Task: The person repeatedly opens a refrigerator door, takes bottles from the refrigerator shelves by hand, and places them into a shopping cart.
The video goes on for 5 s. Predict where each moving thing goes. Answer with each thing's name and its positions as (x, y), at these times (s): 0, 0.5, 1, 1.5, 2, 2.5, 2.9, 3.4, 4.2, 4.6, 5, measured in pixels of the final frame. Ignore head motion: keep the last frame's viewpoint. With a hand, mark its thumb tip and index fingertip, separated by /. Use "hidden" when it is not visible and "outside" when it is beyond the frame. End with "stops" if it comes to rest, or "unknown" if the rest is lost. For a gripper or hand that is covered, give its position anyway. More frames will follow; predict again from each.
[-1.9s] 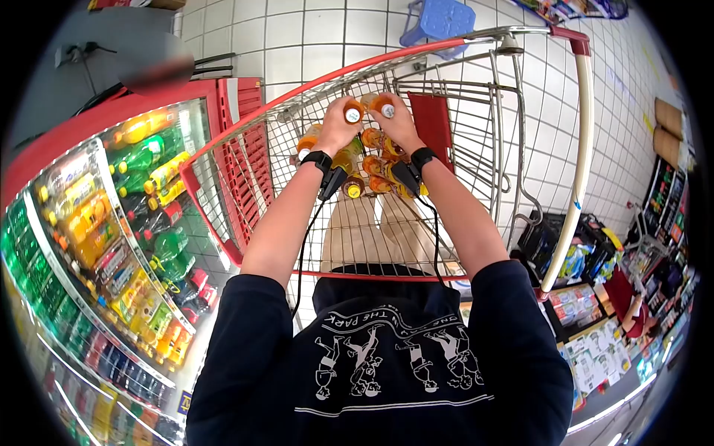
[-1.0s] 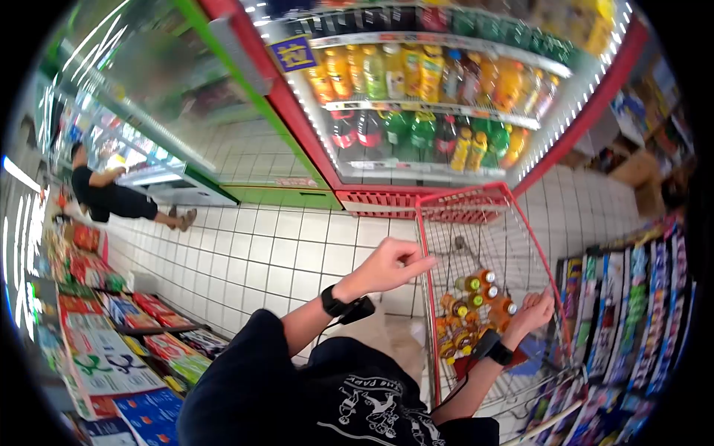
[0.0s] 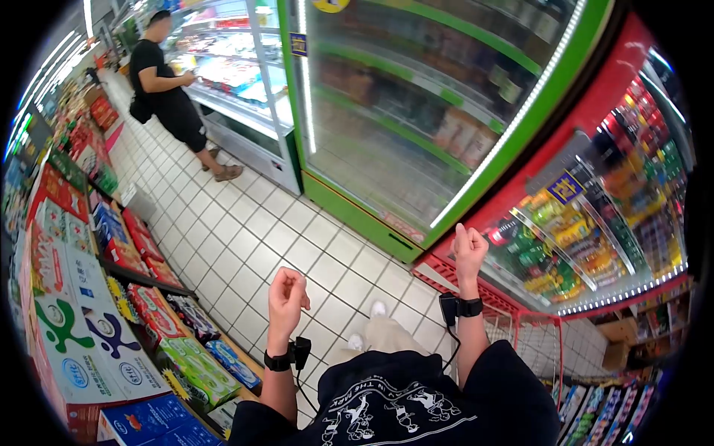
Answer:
green-framed glass refrigerator door: (418, 111) (418, 111) (418, 111) (418, 111) (412, 64) (416, 73) (410, 74) (373, 86) (355, 76) (361, 74) (389, 129)
left hand: (301, 277)/(302, 284) (264, 199)/(266, 199) (276, 134)/(275, 134) (286, 69)/(277, 68) (295, 48)/(291, 49) (296, 49)/(291, 51) (297, 50)/(291, 52) (276, 59)/(273, 60) (231, 100)/(230, 94) (205, 122)/(210, 117) (186, 131)/(195, 133)
right hand: (460, 224)/(471, 248) (377, 142)/(387, 158) (356, 112)/(360, 124) (327, 79)/(325, 87) (343, 88)/(336, 99) (338, 109)/(330, 122) (354, 131)/(345, 143) (355, 142)/(345, 153) (284, 152)/(279, 165) (203, 171)/(209, 184) (191, 181)/(196, 177)

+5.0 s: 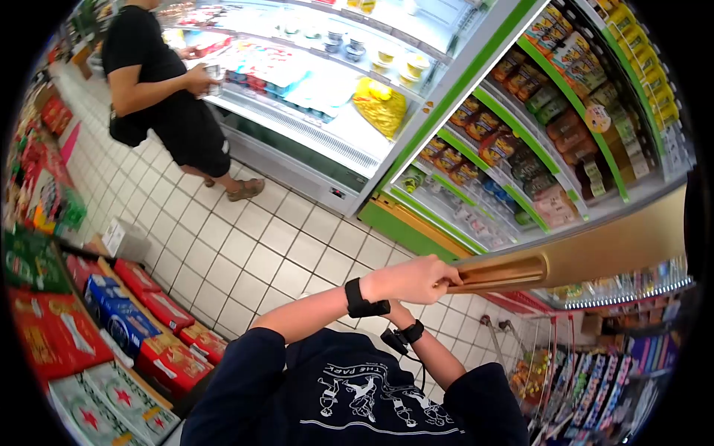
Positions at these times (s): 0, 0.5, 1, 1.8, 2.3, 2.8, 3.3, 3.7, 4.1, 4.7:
green-framed glass refrigerator door: (569, 254) (568, 319) (558, 354) (538, 381) (551, 369) stops
green-capped brown tea bottle: (638, 156) (638, 156) (638, 156) (638, 156) (638, 156) (638, 156) (623, 187) (620, 190) (614, 194) (611, 219)
left hand: (443, 284)/(457, 284) (447, 344)/(459, 347) (464, 380)/(490, 375) (490, 417)/(500, 426) (566, 320)/(567, 322) (610, 190)/(604, 188) (599, 175)/(597, 173) (599, 176)/(597, 168) (595, 178)/(596, 167) (598, 197)/(607, 193)
right hand: (359, 302)/(358, 291) (364, 318)/(368, 312) (391, 323)/(396, 321) (454, 340)/(453, 342) (536, 311)/(535, 311) (602, 201)/(603, 206) (593, 177)/(601, 188) (594, 180)/(601, 187) (594, 188)/(602, 190) (602, 212)/(611, 216)

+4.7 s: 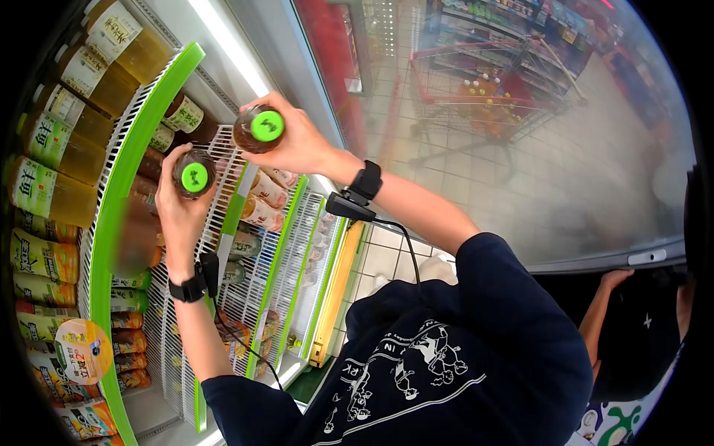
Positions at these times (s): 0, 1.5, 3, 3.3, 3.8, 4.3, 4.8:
green-framed glass refrigerator door: (491, 128) (491, 128) (527, 313) (451, 413) outside (243, 421) (154, 262)
green-capped brown tea bottle: (194, 175) (536, 349) (539, 410) outside outside outside outside
green-capped brown tea bottle: (259, 129) (600, 370) (620, 370) (587, 419) outside outside (578, 376)
left hand: (212, 176)/(193, 146) (575, 385)/(585, 343) (573, 417)/(566, 405) outside outside outside outside
right hand: (246, 156)/(249, 109) (589, 384)/(608, 356) (609, 390)/(624, 367) (572, 438)/(587, 421) outside outside (568, 397)/(579, 370)

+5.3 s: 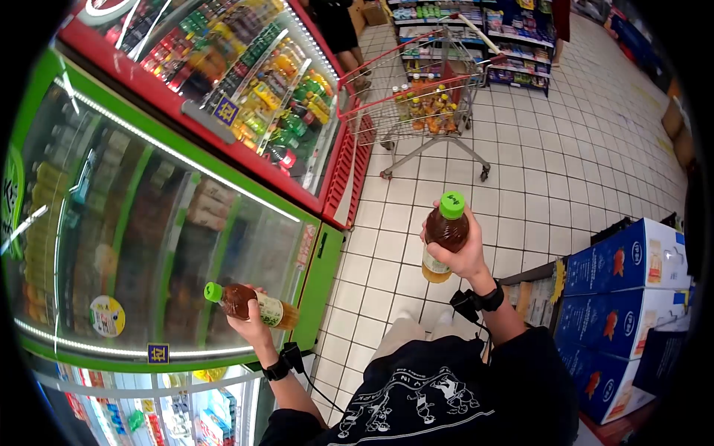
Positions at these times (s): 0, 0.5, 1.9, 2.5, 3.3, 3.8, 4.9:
red-rimmed wire shopping cart: (418, 95) (418, 95) (418, 95) (418, 95) (418, 95) (418, 95) (415, 77)
green-capped brown tea bottle: (254, 306) (308, 203) (369, 97) (379, 118) (394, 121) (401, 125) (392, 117)
green-capped brown tea bottle: (444, 236) (478, 164) (449, 68) (427, 90) (411, 104) (414, 115) (405, 109)
left hand: (252, 298)/(239, 286) (317, 160)/(300, 151) (382, 46)/(373, 41) (378, 76)/(373, 73) (388, 84)/(387, 82) (393, 88)/(391, 86) (395, 95)/(389, 107)
right hand: (427, 249)/(436, 208) (452, 133)/(461, 107) (426, 30)/(428, 22) (405, 58)/(405, 54) (396, 76)/(395, 73) (399, 86)/(400, 83) (462, 13)/(467, 12)

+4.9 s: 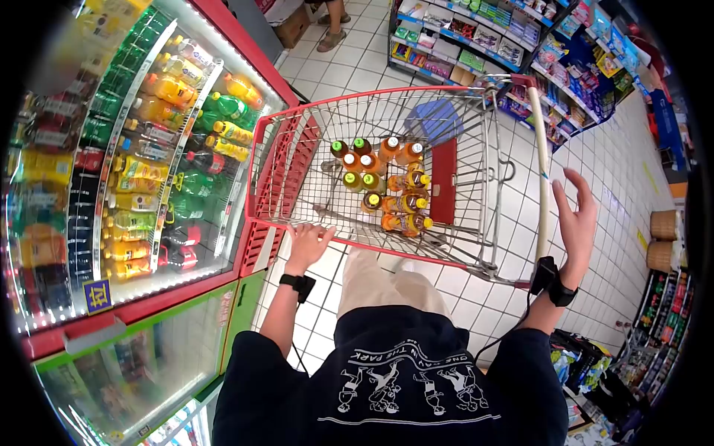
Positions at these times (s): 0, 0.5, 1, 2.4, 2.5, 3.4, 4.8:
red-rimmed wire shopping cart: (385, 178) (387, 185) (374, 215) (364, 252) (364, 256) (355, 264) (330, 217)
left hand: (335, 231)/(323, 233) (346, 253)/(326, 242) (339, 289)/(320, 276) (324, 336)/(318, 331) (324, 341)/(319, 336) (289, 365)/(287, 358) (299, 344)/(300, 341)
right hand: (557, 182)/(565, 171) (531, 225)/(549, 218) (531, 265)/(543, 258) (396, 332)/(407, 319) (395, 337)/(408, 323) (382, 353)/(398, 339) (382, 285)/(401, 266)

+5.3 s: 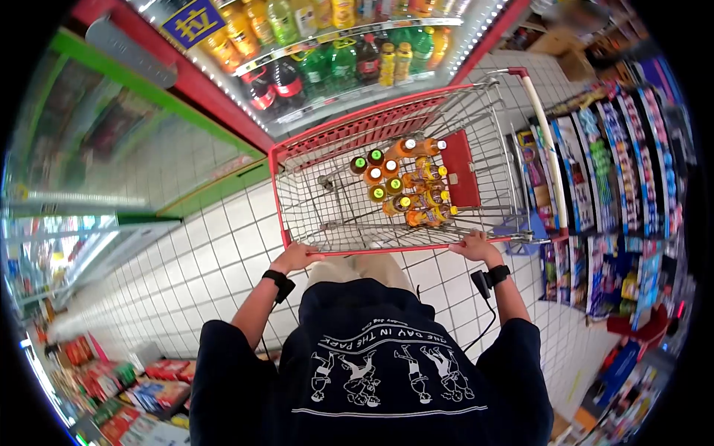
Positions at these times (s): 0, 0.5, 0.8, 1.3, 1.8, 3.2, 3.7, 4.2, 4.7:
red-rimmed wire shopping cart: (407, 178) (403, 172) (403, 177) (399, 188) (415, 137) stops
green-framed glass refrigerator door: (117, 151) (117, 151) (117, 151) (117, 151) (117, 151) (117, 151) (117, 151) (117, 151) (107, 95)
left hand: (322, 258)/(317, 253) (332, 256)/(325, 254) (332, 257)/(324, 253) (313, 261)/(307, 255) (266, 324)/(267, 325) (121, 267)/(125, 267) (81, 242)/(84, 237) (60, 216)/(51, 215) (58, 211)/(56, 210)
right hand: (447, 252)/(462, 250) (454, 236)/(472, 231) (454, 236)/(471, 232) (441, 229)/(461, 225) (298, 253)/(312, 238) (84, 224)/(88, 219) (54, 231)/(51, 228) (36, 225)/(31, 224) (40, 214)/(40, 213)

